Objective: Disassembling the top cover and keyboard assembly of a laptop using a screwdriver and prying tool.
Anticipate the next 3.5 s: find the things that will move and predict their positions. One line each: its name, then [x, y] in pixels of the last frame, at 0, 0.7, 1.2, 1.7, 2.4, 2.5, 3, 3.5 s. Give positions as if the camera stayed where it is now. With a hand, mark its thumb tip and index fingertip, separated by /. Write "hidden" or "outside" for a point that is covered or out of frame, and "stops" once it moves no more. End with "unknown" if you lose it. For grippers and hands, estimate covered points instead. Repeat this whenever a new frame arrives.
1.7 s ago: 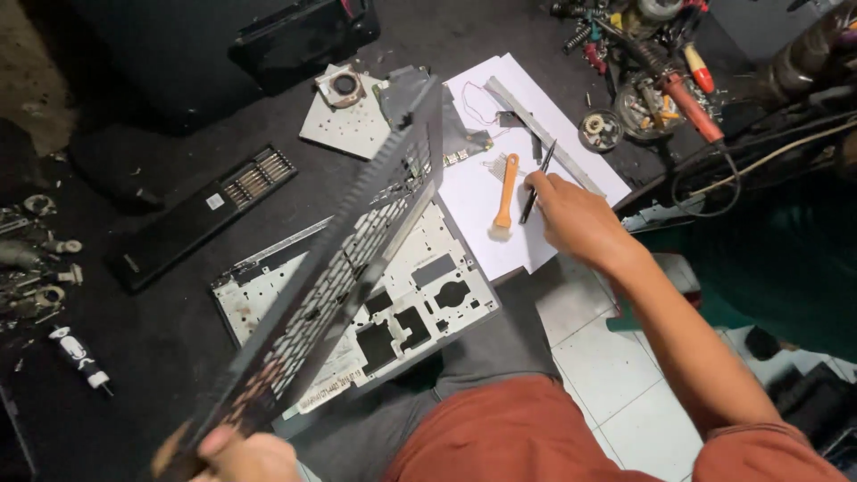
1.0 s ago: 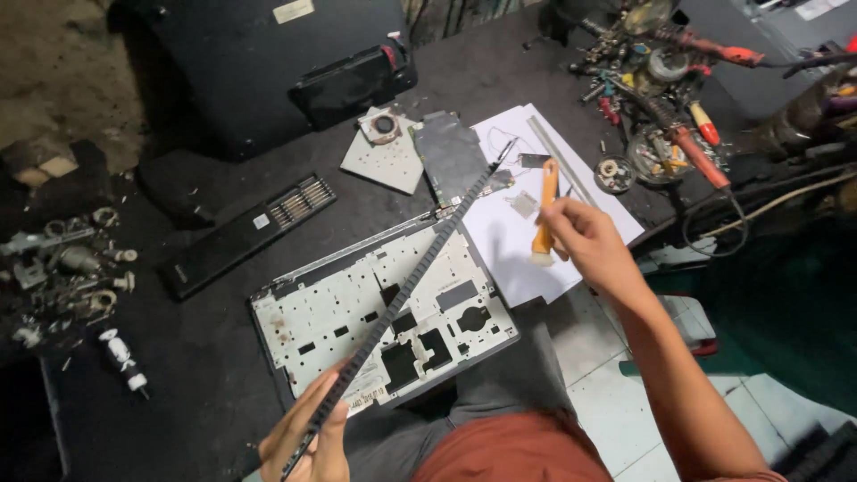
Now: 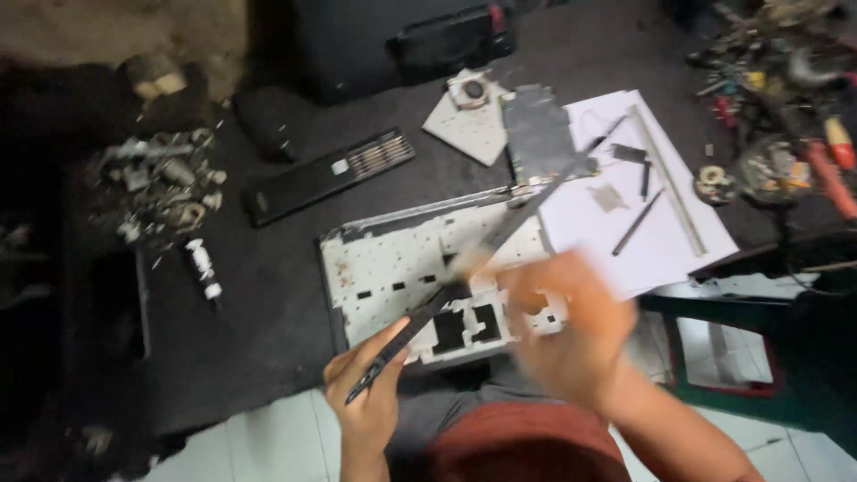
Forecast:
black laptop top cover with keyboard cutouts: [485, 254] [499, 238] [503, 239] [478, 256] [455, 263] [457, 265] [455, 257] [452, 234]
orange-handled brush: [522, 284] [499, 333] [427, 365] [652, 194] [524, 247] [491, 330] [512, 343] [418, 366]
left hand: [406, 351]/[401, 327] [402, 339]/[403, 312] [406, 348]/[402, 323] [401, 346]/[391, 325] [379, 348]/[373, 339] [374, 348]/[370, 341] [382, 346]/[365, 338] [352, 307]/[346, 297]
right hand: [530, 292]/[517, 297] [516, 328]/[461, 351] [400, 349]/[394, 349] [634, 176]/[620, 191] [544, 245]/[532, 254] [465, 318]/[472, 307] [499, 344]/[486, 337] [413, 356]/[395, 334]

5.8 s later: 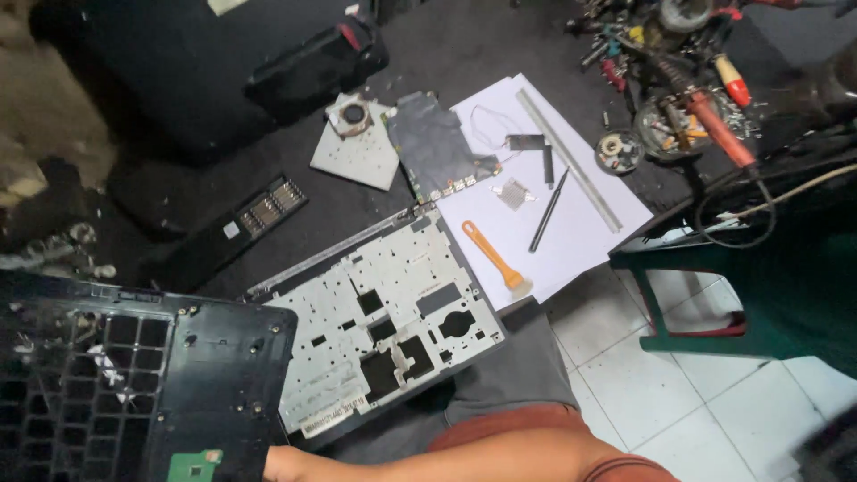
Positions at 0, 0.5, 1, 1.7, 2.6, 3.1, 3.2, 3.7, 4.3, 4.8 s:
black laptop top cover with keyboard cutouts: [134, 382] outside outside outside [406, 409] [401, 396] [400, 391] [381, 401] [388, 391] [388, 389]
silver perforated keyboard backing plate: [372, 321] [360, 329] [351, 361] [417, 218] [359, 401] [363, 406] [360, 405] [374, 398] [383, 389] [383, 387]
right hand: outside/[189, 438] [412, 395]/[384, 370] [394, 412]/[388, 413] [521, 259]/[513, 253] [409, 469]/[400, 473] outside outside/[395, 480] [481, 326]/[492, 307] [476, 315]/[488, 321] [482, 325]/[503, 310]

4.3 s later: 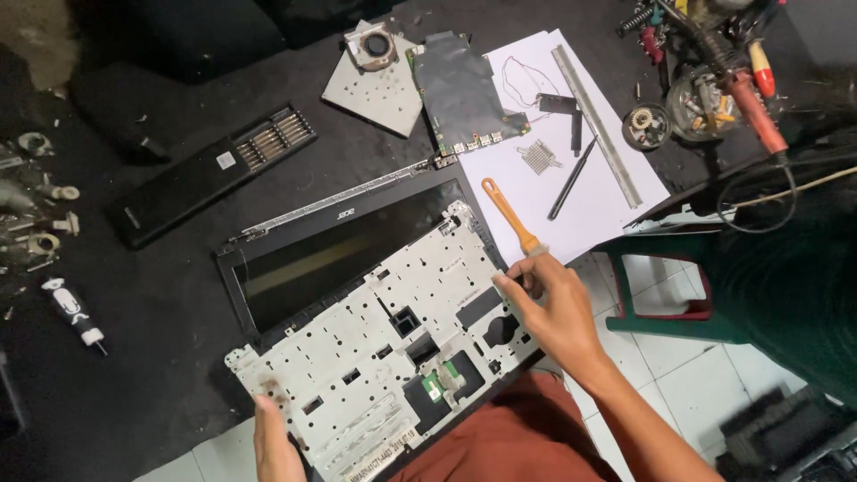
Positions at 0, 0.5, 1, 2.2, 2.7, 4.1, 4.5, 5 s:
black laptop top cover with keyboard cutouts: [394, 351] [394, 348] [420, 357] [391, 303] [396, 302] [371, 291] stops
silver perforated keyboard backing plate: [394, 348] [394, 345] [414, 355] [390, 300] [395, 299] [371, 291] stops
left hand: [280, 418]/[252, 397] [250, 395]/[262, 403] [271, 381]/[282, 372] [163, 236]/[161, 239] [163, 264]/[160, 269] [282, 321]/[231, 277] [286, 316]/[235, 278] [284, 315]/[226, 269]
right hand: [498, 279]/[507, 286] [503, 289]/[522, 276] [535, 294]/[516, 276] [501, 269]/[497, 244] [497, 269]/[499, 239] [432, 234]/[436, 188] [437, 229]/[442, 189] [438, 225]/[441, 185]

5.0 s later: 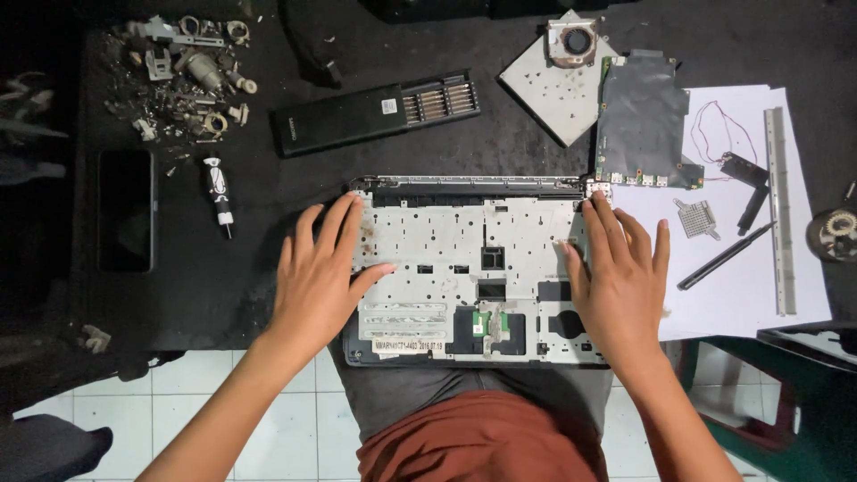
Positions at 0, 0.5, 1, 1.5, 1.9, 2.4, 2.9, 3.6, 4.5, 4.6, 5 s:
left hand: [389, 268]/[357, 205] [389, 268]/[357, 202] [369, 227]/[360, 205] [355, 201]/[346, 186] [351, 199]/[347, 183] [353, 198]/[348, 186] [357, 193]/[360, 174] [352, 219]/[351, 197] [349, 199]/[343, 207] stops
right hand: [565, 244]/[587, 207] [567, 244]/[587, 205] [567, 248]/[585, 211] [568, 247]/[586, 210] [569, 245]/[586, 209] [568, 245]/[587, 207] [568, 246]/[587, 207] [492, 268]/[494, 223] [369, 255]/[361, 221] stops

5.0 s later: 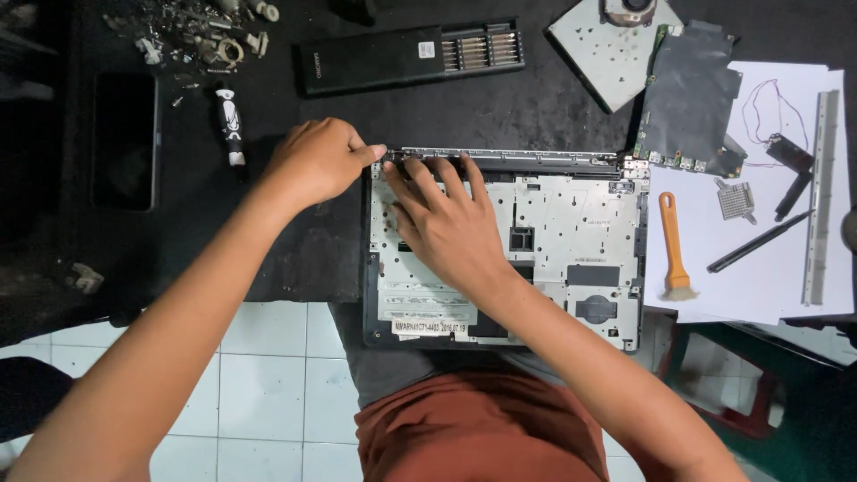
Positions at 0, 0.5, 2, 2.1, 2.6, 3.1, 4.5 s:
left hand: [375, 145]/[367, 160] [383, 159]/[365, 163] [589, 194]/[607, 150] [549, 189]/[559, 143] [536, 168]/[530, 154] [538, 164]/[532, 153] [538, 182]/[525, 149]
right hand: [399, 207]/[390, 171] [436, 227]/[447, 167] [621, 225]/[649, 180] [587, 259]/[606, 209] [543, 285]/[551, 230] [545, 283]/[551, 229] [536, 286]/[542, 231]

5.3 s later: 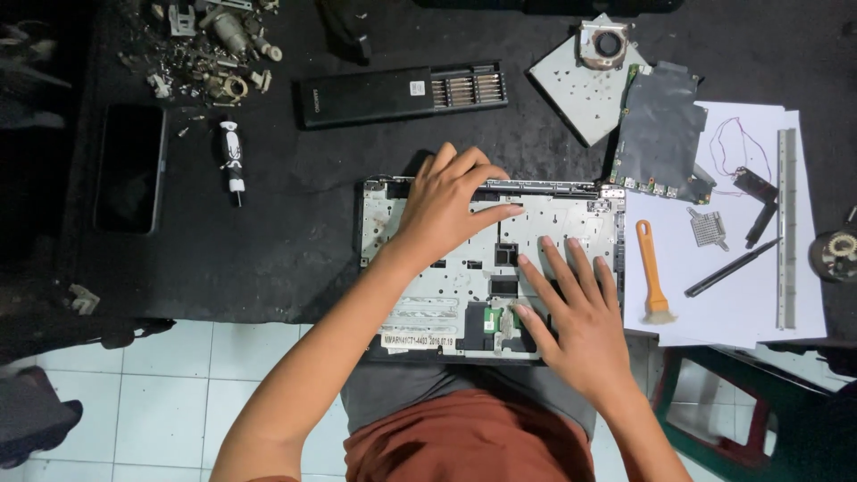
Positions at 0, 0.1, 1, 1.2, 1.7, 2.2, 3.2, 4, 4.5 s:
slim black screwdriver: [732, 268] [732, 268] [732, 268] [732, 268] [732, 268] [718, 268] [664, 418] outside [710, 474]
left hand: [518, 211]/[501, 184] [518, 211]/[502, 184] [520, 210]/[511, 178] [520, 210]/[510, 181] [517, 196]/[513, 156] [548, 155]/[546, 155] [563, 65]/[562, 68] [552, 383]/[557, 386] [552, 392]/[553, 402]
right hand: [516, 307]/[519, 259] [516, 307]/[518, 259] [524, 304]/[533, 248] [525, 304]/[536, 249] [752, 290]/[746, 279] [724, 277]/[711, 271] [675, 405]/[679, 375] outside/[670, 434] [643, 454]/outside

